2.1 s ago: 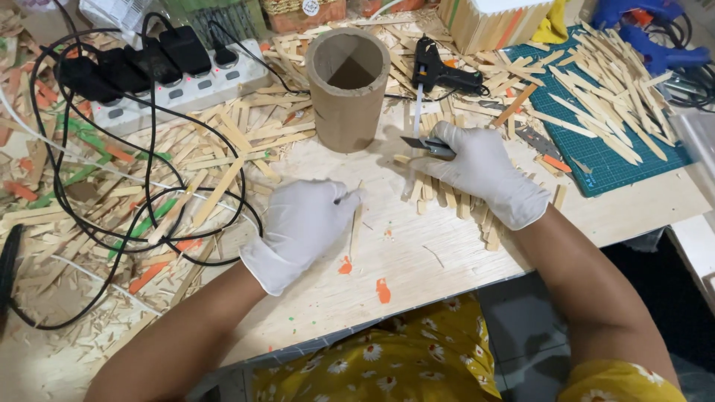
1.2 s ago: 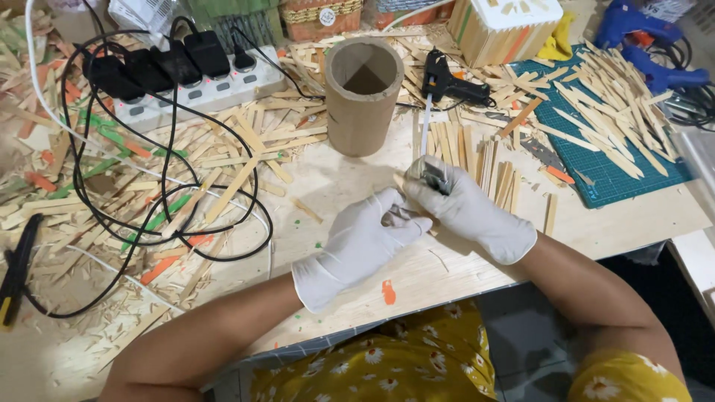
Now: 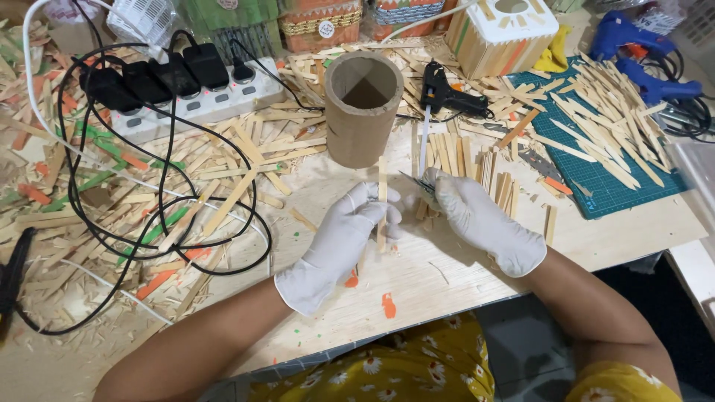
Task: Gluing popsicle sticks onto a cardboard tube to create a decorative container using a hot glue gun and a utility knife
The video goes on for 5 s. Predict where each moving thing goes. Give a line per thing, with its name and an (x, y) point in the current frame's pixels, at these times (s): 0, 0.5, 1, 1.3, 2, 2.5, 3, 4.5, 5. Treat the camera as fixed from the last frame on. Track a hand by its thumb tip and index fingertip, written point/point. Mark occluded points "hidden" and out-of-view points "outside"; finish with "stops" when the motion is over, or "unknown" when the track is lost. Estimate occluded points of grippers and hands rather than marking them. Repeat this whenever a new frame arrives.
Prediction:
utility knife with black blade: (425, 185) (423, 188) (423, 198) (427, 202) (436, 183) (421, 203) (417, 200) (459, 144) (462, 146)
wooden popsicle stick: (382, 203) (393, 209) (400, 219) (406, 221) (384, 205) (390, 224) (394, 218) (380, 211) (393, 199)
left hand: (381, 206)/(393, 195) (391, 207)/(403, 218) (400, 215)/(408, 231) (403, 222)/(409, 244) (380, 199)/(394, 218) (396, 213)/(403, 223) (399, 212)/(408, 224) (386, 206)/(394, 202) (372, 210)/(397, 188)
right hand: (441, 170)/(421, 204) (420, 196)/(429, 193) (417, 206)/(433, 196) (420, 213)/(440, 193) (436, 195)/(443, 181) (415, 215)/(432, 197) (412, 212)/(429, 193) (456, 149)/(467, 150) (464, 151)/(468, 152)

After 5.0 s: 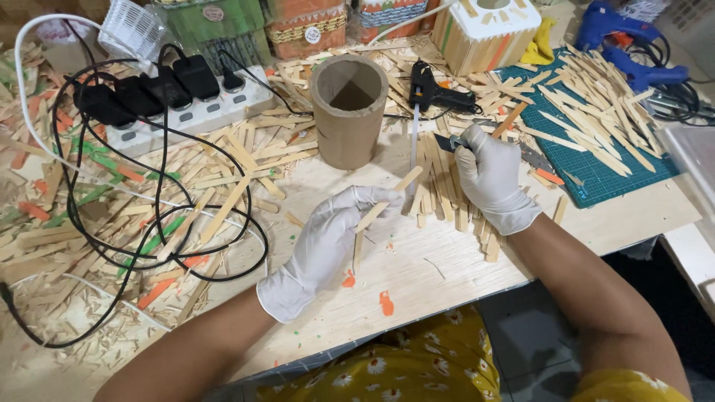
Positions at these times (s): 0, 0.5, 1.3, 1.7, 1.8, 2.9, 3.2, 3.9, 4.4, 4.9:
utility knife with black blade: (456, 143) (430, 186) (425, 205) (427, 211) (426, 212) (422, 175) (422, 201) (415, 212) (468, 137) (453, 146)
wooden popsicle stick: (388, 199) (386, 191) (401, 213) (402, 227) (403, 237) (393, 225) (390, 220) (403, 239) (413, 253) (386, 221)
left hand: (367, 210)/(392, 187) (386, 203)/(374, 165) (397, 227)/(412, 235) (402, 238)/(417, 241) (405, 241)/(418, 248) (383, 240)/(399, 244) (389, 230)/(400, 232) (399, 235)/(403, 238) (417, 258)/(418, 274) (393, 209)/(390, 211)
right hand: (457, 147)/(462, 149) (436, 192)/(426, 199) (426, 212)/(435, 207) (426, 220)/(433, 207) (426, 227)/(432, 206) (424, 181)/(435, 175) (420, 210)/(435, 196) (409, 227)/(426, 203) (467, 143)/(476, 149) (449, 151)/(459, 151)

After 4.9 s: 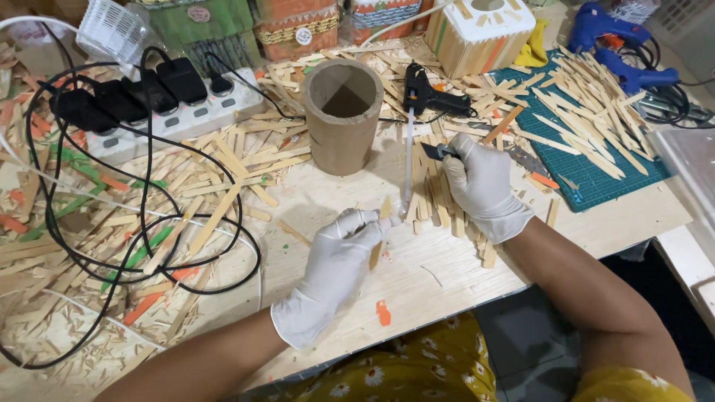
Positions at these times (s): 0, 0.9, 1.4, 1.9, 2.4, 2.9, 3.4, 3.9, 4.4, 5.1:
utility knife with black blade: (445, 152) (486, 107) hidden hidden hidden hidden hidden hidden hidden (458, 154)
wooden popsicle stick: (380, 232) (358, 244) (357, 250) (355, 257) stops
wooden popsicle stick: hidden hidden hidden hidden hidden hidden (402, 173) (400, 173) (392, 131) (370, 129)
left hand: (386, 218)/(383, 220) (368, 231)/(347, 228) (384, 222)/(383, 215) (418, 185)/(403, 187) (420, 196)/(395, 189) (413, 188)/(400, 186) (403, 185)/(397, 179) (401, 188)/(394, 192) (393, 149)/(416, 126) (375, 146)/(392, 134)
right hand: (441, 157)/(450, 157) (489, 112)/(494, 118) (468, 109)/(476, 116) (478, 105)/(482, 117) (484, 104)/(490, 118) (485, 100)/(488, 118) (485, 102)/(490, 124) (467, 114)/(472, 128) (478, 111)/(482, 126) (412, 167)/(425, 168)

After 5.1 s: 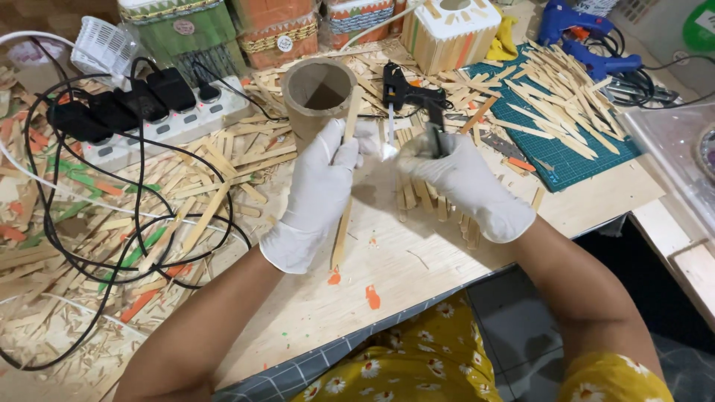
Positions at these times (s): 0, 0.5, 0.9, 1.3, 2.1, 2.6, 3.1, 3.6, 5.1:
utility knife with black blade: (437, 141) (596, 183) (494, 163) (396, 145) (404, 165) (465, 93) (435, 113) (408, 155) (411, 158)
wooden popsicle stick: (351, 121) (363, 114) (347, 126) (373, 154) (386, 183) (399, 185) (377, 171) (377, 174) (372, 168)
left hand: (356, 136)/(371, 125) (358, 132)/(377, 126) (350, 141)/(358, 141) (371, 160)/(378, 166) (387, 185)/(397, 191) (396, 191)/(406, 195) (376, 173)/(388, 172) (383, 174)/(385, 175) (367, 173)/(378, 174)
right hand: (394, 156)/(407, 156) (577, 203)/(567, 194) (458, 105)/(445, 136) (394, 151)/(400, 155) (392, 185)/(414, 159) (468, 96)/(466, 119) (439, 117)/(440, 132) (394, 172)/(417, 155) (394, 169)/(421, 157)

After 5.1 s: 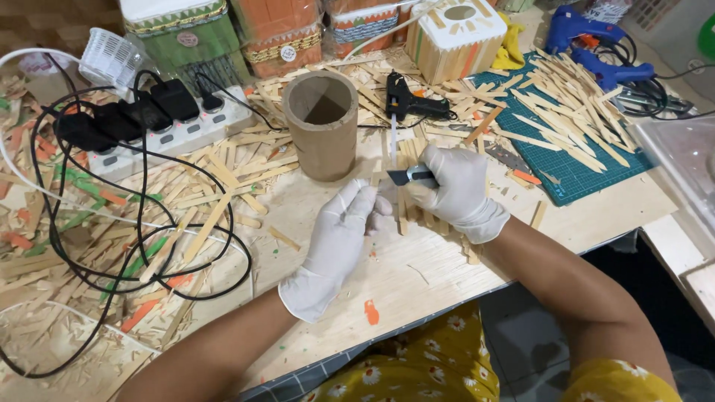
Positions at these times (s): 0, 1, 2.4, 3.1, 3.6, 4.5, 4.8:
utility knife with black blade: (414, 174) (461, 110) (413, 177) (424, 177) (402, 193) (440, 129) (437, 136)
wooden popsicle stick: (374, 184) (393, 201) (393, 210) (380, 200) (375, 217) (394, 204) (383, 200)
left hand: (369, 189)/(381, 190) (389, 205)/(400, 200) (396, 209)/(403, 216) (378, 195)/(394, 197) (382, 200)/(391, 202) (402, 208)/(403, 214) (392, 206)/(389, 205)
right hand: (397, 186)/(425, 172) (442, 112)/(472, 124) (393, 182)/(420, 175) (406, 180)/(430, 181) (385, 207)/(418, 190) (424, 132)/(440, 135) (421, 138)/(436, 142)

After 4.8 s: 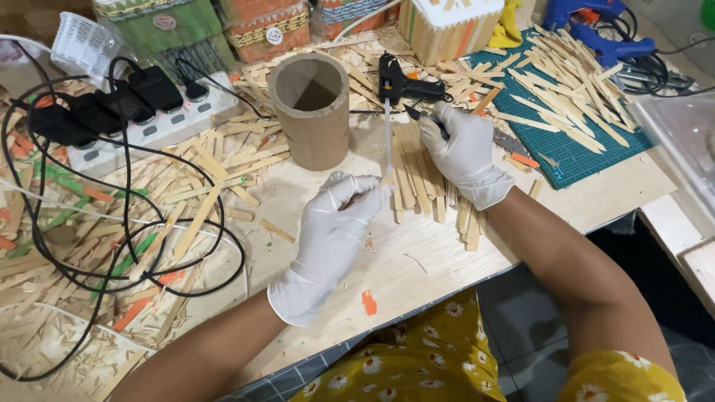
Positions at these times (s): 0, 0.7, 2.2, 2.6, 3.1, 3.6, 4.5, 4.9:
utility knife with black blade: (432, 121) (436, 121) (425, 129) (422, 128) (420, 129) (421, 129) (431, 121) (425, 126)
wooden popsicle stick: (378, 188) (378, 186) hidden hidden hidden (341, 230) (296, 187) (311, 188)
left hand: (387, 194)/(384, 193) (371, 189)/(379, 183) (245, 184)/(250, 206) (265, 199)/(263, 209) (321, 212)/(325, 210) (338, 212)/(340, 212) (307, 188)/(310, 184) (294, 202)/(298, 195)
right hand: (416, 123)/(432, 127) (423, 123)/(437, 130) (413, 134)/(431, 133) (409, 135)/(429, 132) (408, 135)/(431, 132) (405, 138)/(431, 133) (416, 128)/(435, 127) (412, 131)/(432, 133)

